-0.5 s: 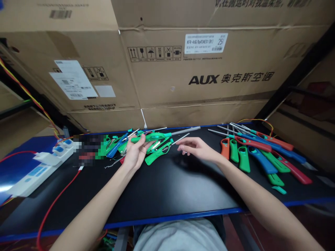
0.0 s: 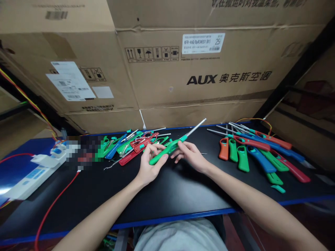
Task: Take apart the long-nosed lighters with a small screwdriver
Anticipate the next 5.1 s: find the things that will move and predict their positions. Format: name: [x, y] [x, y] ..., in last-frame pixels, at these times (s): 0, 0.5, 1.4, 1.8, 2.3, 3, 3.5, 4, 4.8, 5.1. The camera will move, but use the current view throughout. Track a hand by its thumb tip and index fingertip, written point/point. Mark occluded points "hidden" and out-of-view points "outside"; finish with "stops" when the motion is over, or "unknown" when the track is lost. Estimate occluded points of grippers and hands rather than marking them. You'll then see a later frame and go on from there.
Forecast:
green long-nosed lighter: [169, 149] [172, 150] [174, 149] [177, 153] [187, 159] [182, 150] [175, 152] [174, 148] [176, 150] [175, 151]
teal lighter collar: [183, 139] [184, 138] [185, 137] [189, 136] [216, 120] hidden hidden hidden [180, 181] [180, 181]
left hand: [168, 155]/[156, 157] [173, 158]/[170, 154] [171, 155]/[171, 162] [173, 153]/[178, 165] [179, 164]/[181, 175] [175, 158]/[177, 165] [174, 159]/[175, 158] [170, 155]/[171, 155] [173, 158]/[172, 154] [172, 156]/[170, 152]
right hand: [178, 142]/[171, 149] [177, 146]/[171, 138] [180, 141]/[173, 141] [183, 136]/[180, 140] [210, 119]/[207, 124] [187, 148]/[188, 148] [177, 156]/[174, 150] [176, 152]/[172, 146] [183, 139]/[182, 141] [183, 139]/[183, 141]

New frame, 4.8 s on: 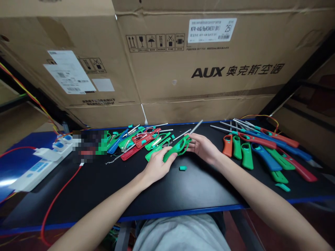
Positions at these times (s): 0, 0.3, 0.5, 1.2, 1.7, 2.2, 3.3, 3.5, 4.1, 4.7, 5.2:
green lighter casing half: hidden hidden hidden hidden [172, 145] [172, 143] [168, 138] [160, 135] [164, 139] [161, 144] [163, 139]
left hand: [175, 154]/[175, 150] [175, 152]/[173, 148] [174, 152]/[172, 148] [173, 151]/[171, 147] [171, 150]/[171, 148] [170, 149]/[169, 146] [165, 142]/[166, 148] [159, 136]/[160, 145] [162, 142]/[160, 141] [158, 140]/[159, 139] [169, 148]/[170, 147]
right hand: [186, 135]/[185, 137] [186, 135]/[186, 137] [185, 136]/[185, 138] [184, 138]/[185, 137] [185, 138]/[184, 138] [185, 138]/[184, 138] [185, 137]/[186, 137] [187, 134]/[189, 135] [196, 131]/[194, 129] [195, 130]/[195, 129] [192, 132]/[192, 132]

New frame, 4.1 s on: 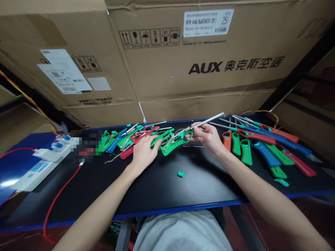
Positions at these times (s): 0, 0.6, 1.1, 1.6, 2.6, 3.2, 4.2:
green long-nosed lighter: [178, 140] [179, 139] [178, 142] [180, 141] [171, 156] [169, 160] [169, 159]
lighter wire assembly with teal switch: [172, 139] [172, 138] [172, 140] [171, 140] [174, 145] stops
left hand: [160, 140]/[159, 139] [156, 138]/[158, 137] [167, 145]/[168, 145] [165, 145]/[166, 147] [172, 147]/[172, 143] [172, 147]/[173, 148] [170, 149]/[173, 147]
right hand: [193, 128]/[192, 127] [193, 128]/[193, 127] [190, 130]/[190, 129] [191, 128]/[192, 127] [179, 139]/[179, 139] [176, 143]/[174, 143] [176, 143]/[174, 142]

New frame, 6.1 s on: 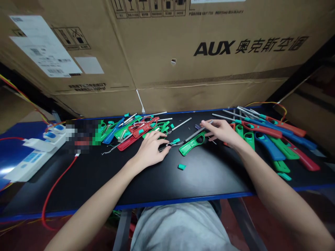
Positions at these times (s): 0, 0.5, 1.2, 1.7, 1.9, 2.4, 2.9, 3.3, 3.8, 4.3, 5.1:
green long-nosed lighter: [193, 142] [196, 146] [191, 149] [191, 149] [191, 149] [194, 145] [186, 142] [172, 138] [173, 139] [179, 136] [186, 132]
small purple screwdriver: [199, 127] [199, 127] [199, 127] [199, 127] [199, 127] hidden hidden hidden [185, 126] [191, 121] hidden
teal lighter collar: [182, 167] [182, 167] [182, 167] [182, 167] [182, 167] [182, 167] [181, 162] [171, 147] [167, 146] [167, 144] hidden
left hand: [170, 147]/[170, 144] [168, 152]/[164, 150] [169, 146]/[168, 150] [155, 134]/[152, 142] [159, 135]/[158, 136] [170, 146]/[170, 142] [183, 169]/[185, 163] [173, 149]/[172, 147] [172, 148]/[171, 134] [171, 145]/[175, 135] [175, 142]/[180, 136]
right hand: [200, 122]/[199, 126] [201, 128]/[200, 127] [176, 146]/[175, 146] [185, 136]/[183, 138] [181, 141]/[180, 139] [206, 143]/[190, 135] [189, 143]/[184, 135] [179, 137]/[175, 132] [190, 130]/[185, 125] [192, 126]/[186, 124] [185, 122]/[184, 123]

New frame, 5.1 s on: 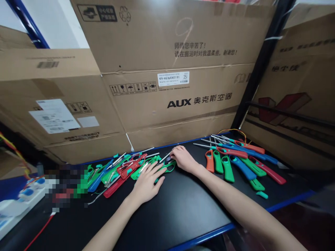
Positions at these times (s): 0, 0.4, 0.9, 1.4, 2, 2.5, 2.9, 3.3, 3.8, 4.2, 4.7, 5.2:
green long-nosed lighter: [167, 167] [164, 160] [159, 166] stops
small purple screwdriver: hidden hidden [202, 137] [201, 144] [192, 150] [190, 149] [177, 158] [172, 163] [170, 165] [168, 167] [167, 171] [166, 170]
red long-nosed lighter: [234, 153] [235, 152] [228, 154] [189, 171] [150, 157] [124, 172] [157, 187] [164, 188] [165, 185] stops
left hand: [164, 177]/[167, 170] [166, 170]/[166, 161] [164, 168]/[164, 158] [177, 182]/[174, 167] [144, 159]/[145, 164] [127, 152]/[136, 155] [167, 189]/[169, 180] [171, 190]/[173, 180] [172, 187]/[172, 179] stops
right hand: [171, 155]/[170, 157] [201, 144]/[205, 142] [202, 139]/[202, 139] [192, 137]/[190, 138] [187, 141]/[184, 148] [193, 141]/[191, 147] [180, 150]/[178, 148] [174, 161]/[174, 158] [170, 166]/[172, 163] [170, 165]/[173, 161] [172, 161]/[168, 163] [170, 162]/[167, 160]

